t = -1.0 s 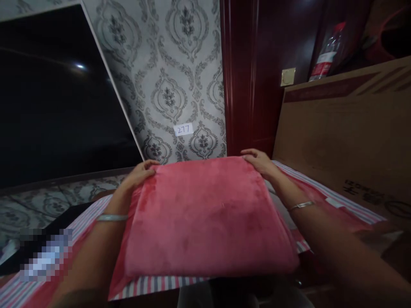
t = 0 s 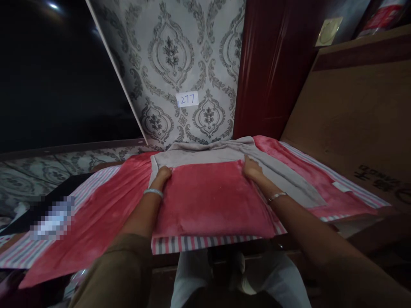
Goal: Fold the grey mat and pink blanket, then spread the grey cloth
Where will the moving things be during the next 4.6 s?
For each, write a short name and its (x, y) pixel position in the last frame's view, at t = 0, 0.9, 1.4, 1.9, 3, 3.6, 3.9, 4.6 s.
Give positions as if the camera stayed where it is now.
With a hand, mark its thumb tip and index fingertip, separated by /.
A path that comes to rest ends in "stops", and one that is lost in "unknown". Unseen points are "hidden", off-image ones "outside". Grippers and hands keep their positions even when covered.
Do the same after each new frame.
right hand: (241, 163)/(241, 156) (228, 169)/(231, 166) (233, 175)/(235, 169) (226, 188)/(223, 185) (230, 188)/(227, 188) (223, 171)/(225, 165) stops

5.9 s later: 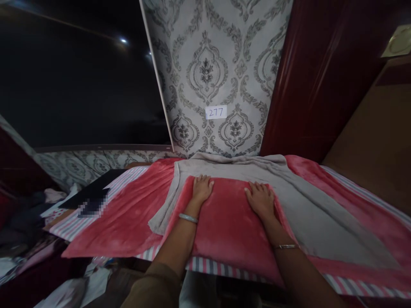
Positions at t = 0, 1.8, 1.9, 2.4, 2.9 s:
folded pink blanket: (230, 222) (229, 217) (230, 215) (251, 205) (254, 213)
left hand: (211, 181)/(211, 178) (187, 190)/(183, 183) (189, 186)/(186, 177) (213, 147)/(215, 142) (210, 219)/(208, 215)
right hand: (247, 190)/(250, 183) (280, 211)/(277, 192) (283, 210)/(282, 191) (301, 226)/(302, 208) (294, 231)/(295, 214)

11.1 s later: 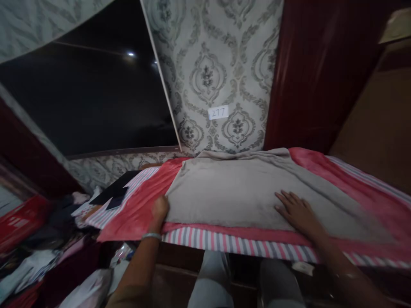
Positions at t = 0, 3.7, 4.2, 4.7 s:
grey cloth: (247, 192) (235, 172) (229, 158) (234, 175)
left hand: (165, 198)/(166, 199) (182, 163)/(182, 165) (198, 164)/(196, 169) (210, 167)/(212, 166)

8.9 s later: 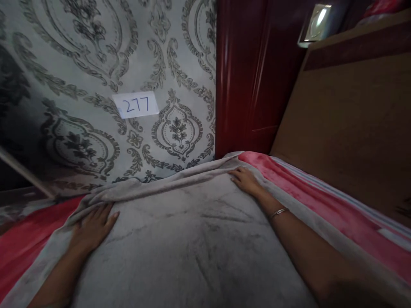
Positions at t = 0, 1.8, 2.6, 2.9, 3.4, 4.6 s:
grey cloth: (196, 244) (196, 234) (195, 263) stops
left hand: (113, 213)/(109, 204) (116, 211)/(113, 202) (140, 218)/(140, 203) (131, 215)/(130, 202) (126, 219)/(124, 206) outside
right hand: (233, 178)/(229, 172) (235, 169)/(230, 162) (208, 202)/(199, 190) (213, 196)/(207, 185) (218, 195)/(212, 186) (281, 261)/(268, 231)

